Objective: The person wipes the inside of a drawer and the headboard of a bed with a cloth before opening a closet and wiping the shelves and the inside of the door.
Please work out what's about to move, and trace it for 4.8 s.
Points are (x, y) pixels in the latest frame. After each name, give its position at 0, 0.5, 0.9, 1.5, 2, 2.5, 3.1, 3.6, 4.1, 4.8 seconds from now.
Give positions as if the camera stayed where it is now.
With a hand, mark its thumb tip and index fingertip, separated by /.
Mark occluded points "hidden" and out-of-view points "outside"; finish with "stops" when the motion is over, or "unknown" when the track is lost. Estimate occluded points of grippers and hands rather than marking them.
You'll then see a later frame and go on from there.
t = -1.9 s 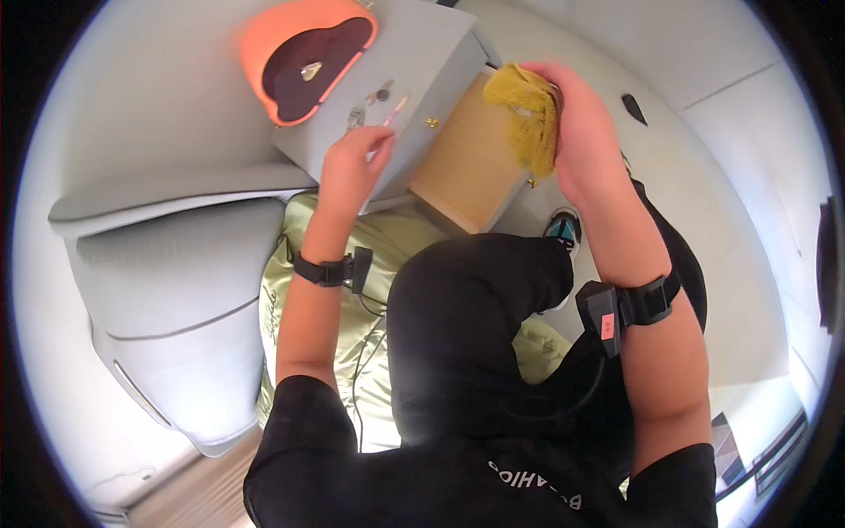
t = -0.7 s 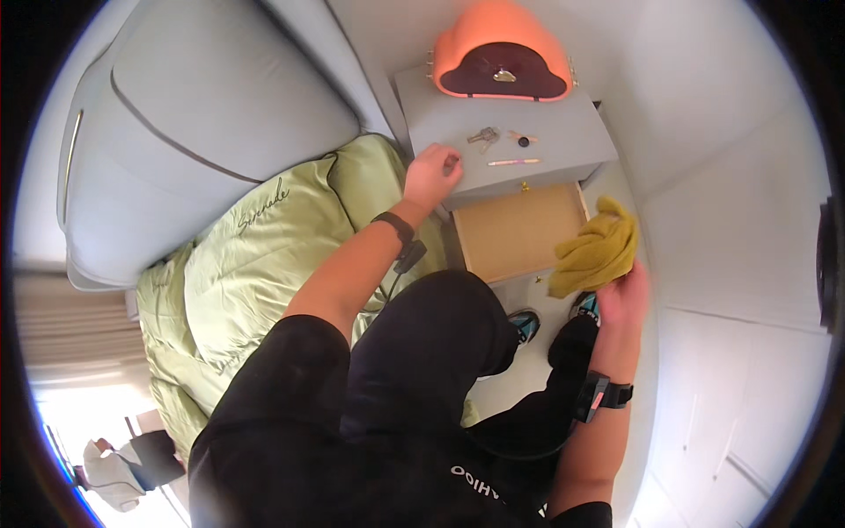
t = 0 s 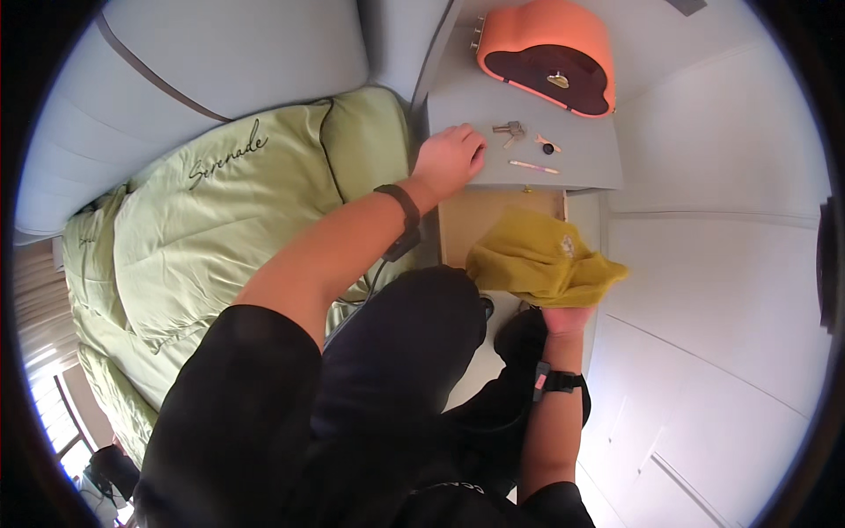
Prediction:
yellow cloth: (541, 260) (531, 232) (514, 233) (477, 219) (529, 233) (458, 253) (465, 256) (527, 247) (470, 257) (460, 258)
right hand: (604, 267)/(577, 240) (563, 224)/(559, 209) (509, 214)/(519, 193) (459, 245)/(451, 226) (532, 238)/(543, 241) (457, 261)/(467, 260) (471, 268)/(475, 265) (537, 255)/(542, 258) (482, 265)/(487, 266) (472, 280)/(470, 272)

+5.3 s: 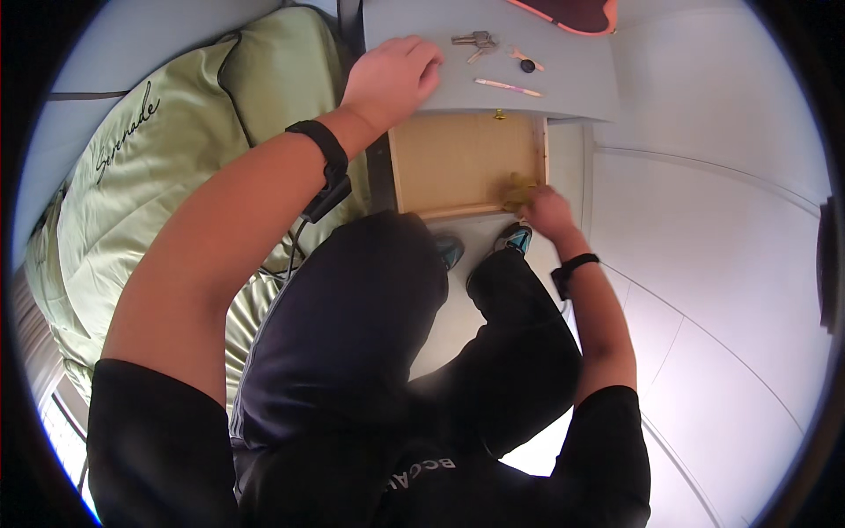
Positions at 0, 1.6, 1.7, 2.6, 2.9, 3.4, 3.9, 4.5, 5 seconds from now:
yellow cloth: (519, 194) (540, 142) (534, 139) (460, 161) (432, 170) (445, 177) (539, 198) (554, 200) (504, 204)
right hand: (525, 205)/(531, 198) (542, 143)/(544, 134) (537, 137)/(538, 127) (398, 119)/(398, 105) (421, 194)/(422, 189) (443, 197)/(447, 192) (552, 206)/(554, 196) (563, 209)/(557, 197) (514, 223)/(507, 206)

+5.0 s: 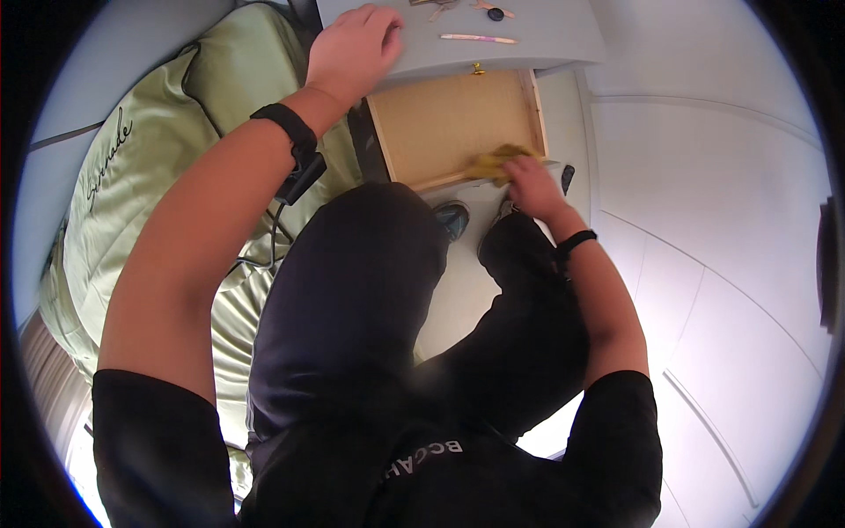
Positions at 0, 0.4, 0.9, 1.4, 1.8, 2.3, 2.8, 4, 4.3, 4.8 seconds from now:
yellow cloth: (496, 164) (445, 175) (496, 161) (538, 153) (554, 161) hidden hidden (441, 213) (439, 231) (418, 200)
pink pen: (478, 38) (478, 38) (478, 38) (478, 38) (478, 38) (478, 38) (478, 38) (478, 38) (478, 38) (501, 44)
left hand: (397, 27)/(399, 18) (395, 28)/(398, 19) (395, 29)/(397, 20) (391, 32)/(389, 25) (393, 30)/(397, 22) (390, 41)/(392, 33) (395, 34)/(392, 27) (380, 32)/(382, 26) (372, 36)/(369, 28) (463, 41)/(457, 30)
right hand: (510, 182)/(500, 166) (419, 194)/(411, 185) (512, 184)/(500, 165) (548, 165)/(550, 148) (554, 167)/(547, 156) (534, 160)/(523, 148) (460, 176)/(445, 167) (440, 194)/(432, 197) (447, 244)/(456, 238) (436, 225)/(437, 220)

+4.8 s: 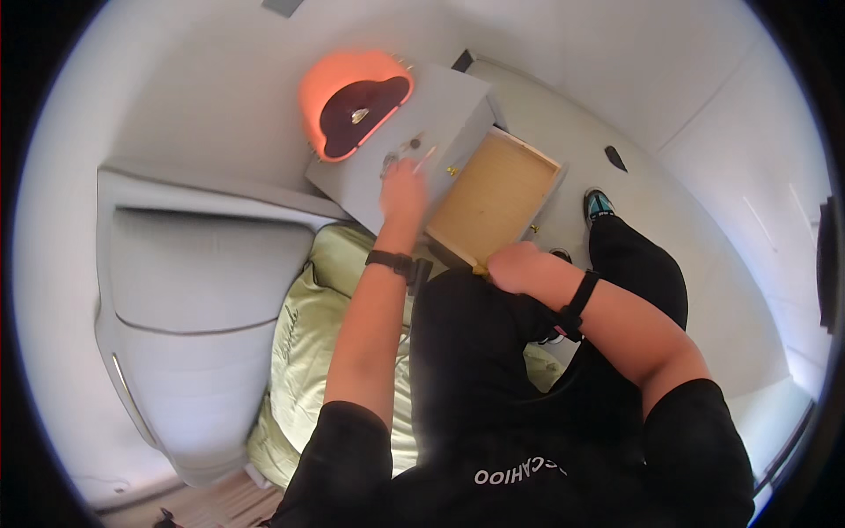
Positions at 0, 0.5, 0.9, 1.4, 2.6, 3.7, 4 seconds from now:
yellow cloth: (479, 269) (476, 265) (475, 265) (472, 265) (527, 271) hidden hidden
pink pen: (425, 158) (507, 199) stops
small metal wrench: (413, 140) (413, 140) (415, 141) (417, 143) (441, 148) (488, 200) (488, 200)
left hand: (421, 169)/(414, 166) (432, 177)/(426, 171) (412, 140)/(404, 132) (415, 144)/(405, 140) (433, 151)/(422, 152) (379, 163)/(363, 156) (388, 166)/(377, 167)
right hand: (501, 277)/(504, 273) (495, 285)/(490, 283) stops

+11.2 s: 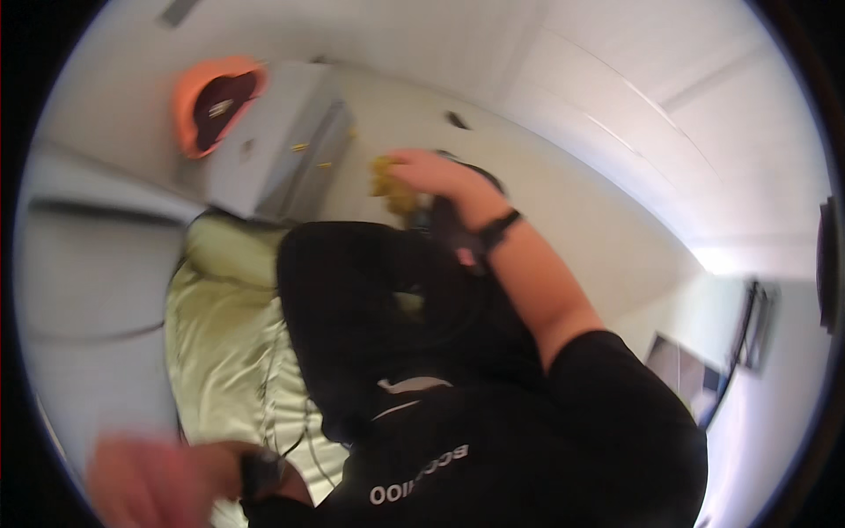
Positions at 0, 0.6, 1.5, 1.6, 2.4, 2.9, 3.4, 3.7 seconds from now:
yellow cloth: (392, 187) (412, 181) (441, 145) (436, 147) (430, 152) stops
right hand: (399, 168)/(392, 169) (417, 159)/(398, 155) (450, 122)/(446, 107) (449, 122)/(439, 109) (446, 123)/(432, 119) stops

